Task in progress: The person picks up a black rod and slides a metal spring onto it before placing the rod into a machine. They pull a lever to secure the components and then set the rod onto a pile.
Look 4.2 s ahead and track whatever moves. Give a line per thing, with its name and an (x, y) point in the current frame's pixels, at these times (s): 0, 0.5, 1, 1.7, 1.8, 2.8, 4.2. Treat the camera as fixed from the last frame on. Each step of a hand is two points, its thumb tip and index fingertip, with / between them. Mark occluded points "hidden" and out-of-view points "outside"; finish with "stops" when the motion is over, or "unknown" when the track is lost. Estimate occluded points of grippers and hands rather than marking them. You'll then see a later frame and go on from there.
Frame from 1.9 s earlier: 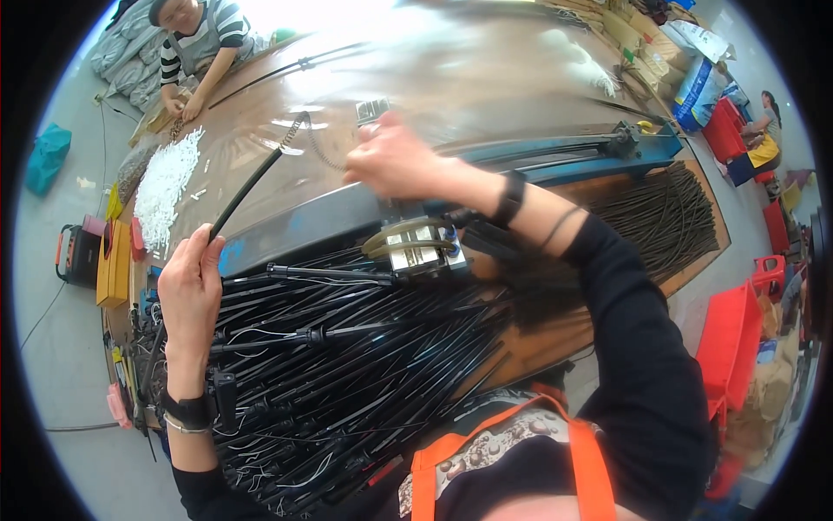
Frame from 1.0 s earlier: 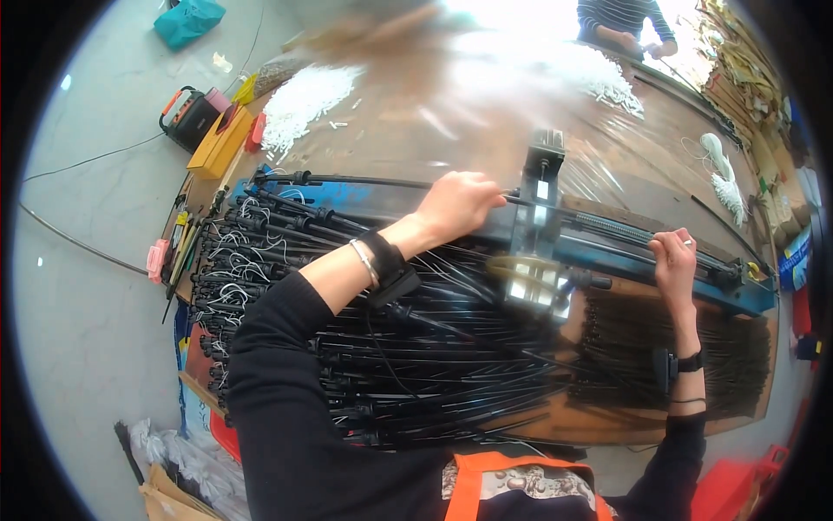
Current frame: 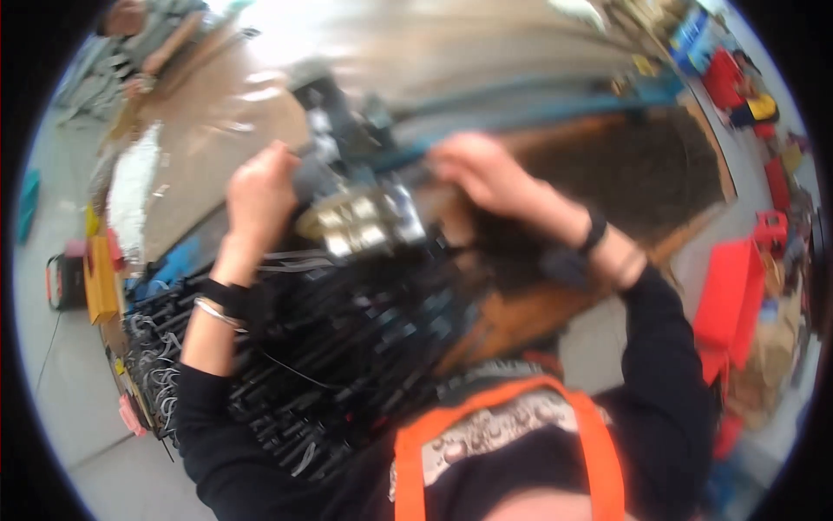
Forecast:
black rod: (241, 202) (225, 183) (210, 164) stops
black rod: hidden (431, 240) (559, 227) (518, 152) (482, 141) (173, 209) (128, 276)
long metal spring: hidden (621, 237) (612, 186) (599, 164) (582, 173) (408, 84) (238, 54)
left hand: (288, 162)/(284, 166) (246, 227)/(245, 220) (492, 219)/(525, 188) (465, 156)/(488, 139) (439, 150)/(469, 134) (227, 181)/(245, 138) (150, 253)/(141, 227)
right hand: (440, 180)/(437, 162) (540, 245)/(541, 241) (607, 178)/(619, 162) (581, 146)/(592, 122) (558, 167)/(562, 139) (485, 123)/(480, 106) (272, 124)/(275, 120)

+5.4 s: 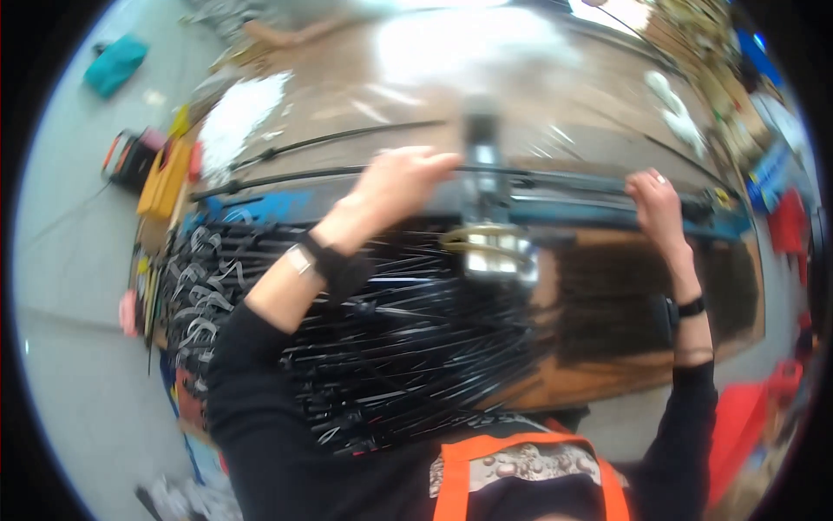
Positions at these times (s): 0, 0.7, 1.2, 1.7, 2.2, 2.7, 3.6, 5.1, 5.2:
black rod: (371, 169) (374, 175) (403, 179) (344, 140) (501, 113) (501, 113) hidden hidden hidden
black rod: hidden hidden hidden (448, 315) (537, 311) (591, 233) (538, 199) (261, 190) (261, 190)
long metal spring: (586, 182) (568, 180) (559, 185) hidden hidden hidden hidden hidden hidden
long metal spring: hidden hidden hidden (650, 335) (666, 315) (695, 293) (656, 268) (445, 82) (452, 77)
left hand: (435, 174)/(445, 166) (452, 175)/(439, 177) (444, 176)/(430, 179) (373, 140)/(380, 128) (552, 313)/(577, 296) (603, 249)/(624, 243) (555, 215)/(585, 207) (282, 180)/(282, 157) (283, 179)/(282, 157)
right hand: (631, 187)/(632, 187) (611, 192)/(607, 181) (563, 253)/(563, 236) (592, 327)/(588, 322) (625, 304)/(636, 297) (692, 273)/(701, 265) (644, 259)/(656, 234) (449, 161)/(449, 153) (449, 159)/(450, 151)

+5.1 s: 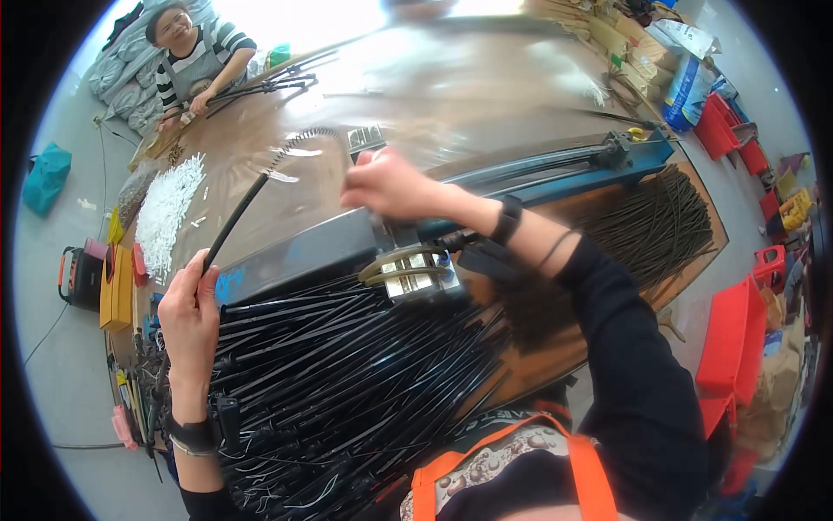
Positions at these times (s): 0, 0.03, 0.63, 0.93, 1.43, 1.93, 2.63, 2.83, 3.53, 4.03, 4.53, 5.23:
black rod: (193, 284) (193, 284) (191, 286) (280, 235) (286, 239) (290, 240) (294, 248) (287, 234) hidden hidden hidden hidden
black rod: hidden hidden hidden hidden hidden hidden hidden hidden (399, 402) (399, 398) (407, 385) (478, 216)
long metal spring: (323, 132) (328, 124) (328, 179) (479, 174) (474, 179) (473, 180) hidden hidden hidden hidden hidden hidden
long metal spring: hidden hidden hidden hidden hidden hidden hidden hidden (583, 308) (584, 301) (586, 293) (624, 234)
left hand: (207, 270)/(201, 249) (208, 269)/(202, 249) (214, 275)/(207, 257) (336, 222)/(334, 215) (356, 218)/(348, 216) (353, 221)/(343, 225) (350, 227)/(338, 233) (341, 222)/(337, 224) (423, 367)/(425, 366) (450, 365)/(449, 344) (463, 372)/(468, 354) (505, 230)/(524, 215)
right hand: (348, 203)/(346, 195) (347, 201)/(346, 193) (392, 186)/(399, 180) (521, 163)/(523, 163) (519, 166)/(524, 166) (520, 172)/(516, 161) (472, 248)/(472, 234) (513, 298)/(521, 281) (523, 330)/(513, 320) (517, 278)/(517, 287) (539, 325)/(525, 318) (602, 220)/(614, 192)

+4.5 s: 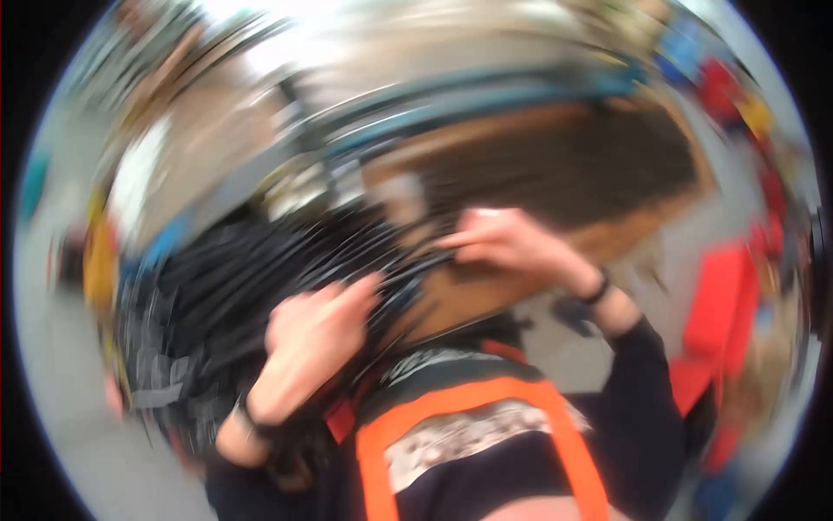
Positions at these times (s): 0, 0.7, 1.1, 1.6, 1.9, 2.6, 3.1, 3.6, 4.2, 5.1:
black rod: (312, 319) (344, 143) (301, 151) (230, 198) (173, 204) (135, 257) (217, 181) (218, 193) (221, 184) (195, 168)
long metal spring: (521, 219) (571, 155) (525, 144) (458, 130) (359, 105) (225, 109) (390, 93) (381, 103) (383, 105) hidden
left hand: (367, 305)/(374, 285) (408, 148)/(430, 130) (359, 143)/(390, 124) (272, 175)/(302, 143) (202, 168)/(206, 148) (137, 237)/(131, 222) (263, 153)/(255, 158) (268, 154)/(261, 162) (262, 157)/(251, 167) (198, 164)/(203, 149)
right hand: (465, 255)/(447, 247) (542, 138)/(556, 108) (491, 143)/(492, 127) (457, 142)/(458, 115) (442, 107)/(436, 94) (269, 154)/(273, 151) (450, 81)/(450, 79) (440, 87)/(442, 85) (399, 162)/(394, 137) (479, 295)/(463, 285)

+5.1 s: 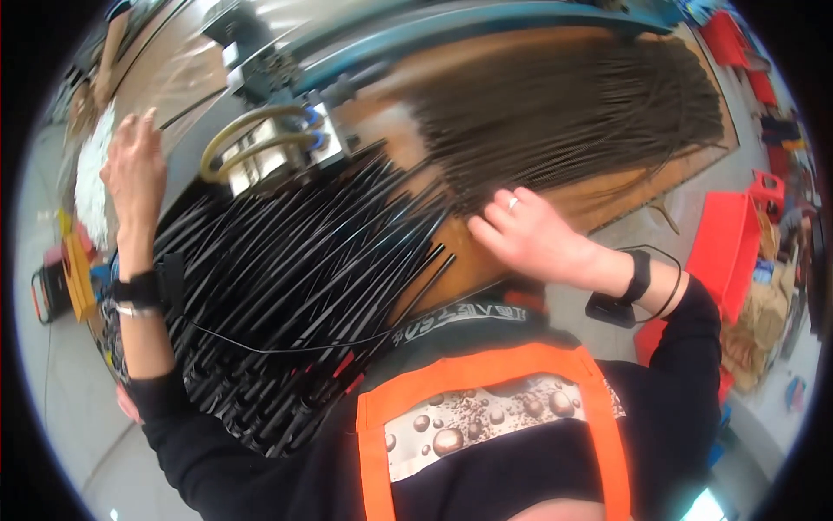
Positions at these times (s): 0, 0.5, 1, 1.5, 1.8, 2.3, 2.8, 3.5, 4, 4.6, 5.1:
black rod: (146, 135) (161, 99) stops
black rod: hidden (315, 278) (291, 280) (331, 245) (337, 21) (248, 29) (126, 146) hidden (73, 261) (71, 272) (144, 155)
long metal spring: hidden hidden (532, 162) (523, 159) (569, 81) (541, 20) (459, 48) (192, 12) (171, 28) (153, 77) outside
left hand: (144, 131)/(147, 112) (341, 264)/(346, 252) (312, 265)/(324, 232) (360, 218)/(383, 192) (354, 59)/(398, 28) (322, 51)/(370, 14) (247, 107)/(288, 56) (64, 202)/(55, 179) (98, 223)/(90, 208) (90, 234)/(81, 219) (227, 89)/(223, 84)
right hand: (503, 238)/(485, 227) (504, 207)/(477, 190) (459, 193)/(449, 169) (456, 197)/(446, 165) (562, 76)/(580, 33) (537, 33)/(544, 7) (477, 59)/(475, 22) (246, 41)/(243, 38) (243, 37)/(241, 28) (221, 85)/(221, 80) outside

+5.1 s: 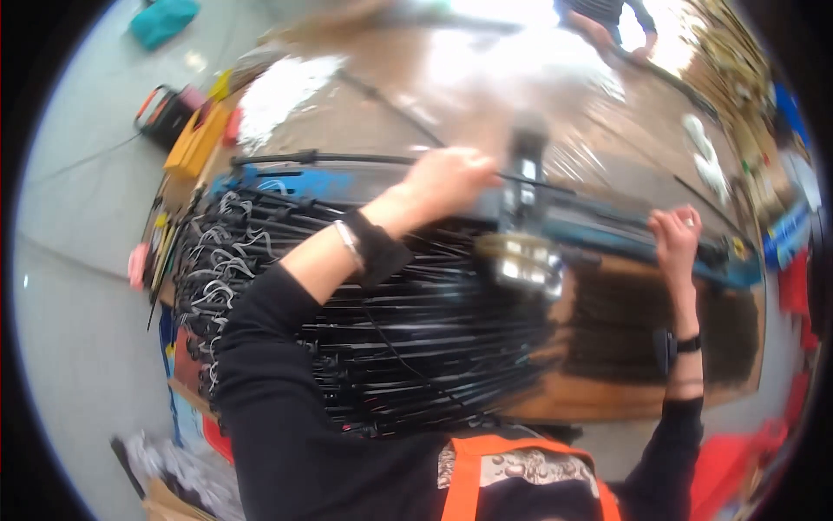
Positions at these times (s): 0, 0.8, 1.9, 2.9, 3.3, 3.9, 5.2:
black rod: (410, 162) (398, 173) (452, 166) hidden hidden hidden hidden
black rod: hidden hidden (440, 371) (464, 337) (607, 245) (554, 201) (312, 177)
long metal spring: (614, 208) (582, 206) hidden hidden hidden hidden hidden
long metal spring: hidden hidden (628, 367) (615, 358) (683, 316) (667, 285) (481, 117)
left hand: (489, 181)/(487, 173) (476, 189)/(469, 189) (453, 289)/(453, 292) (512, 349)/(532, 343) (606, 256)/(635, 253) (566, 224)/(598, 221) (336, 172)/(335, 153)
right hand: (653, 222)/(653, 220) (604, 253)/(604, 234) (569, 392)/(571, 380) (561, 362)/(568, 331) (672, 300)/(691, 276) (645, 286)/(658, 264) (525, 170)/(522, 172)

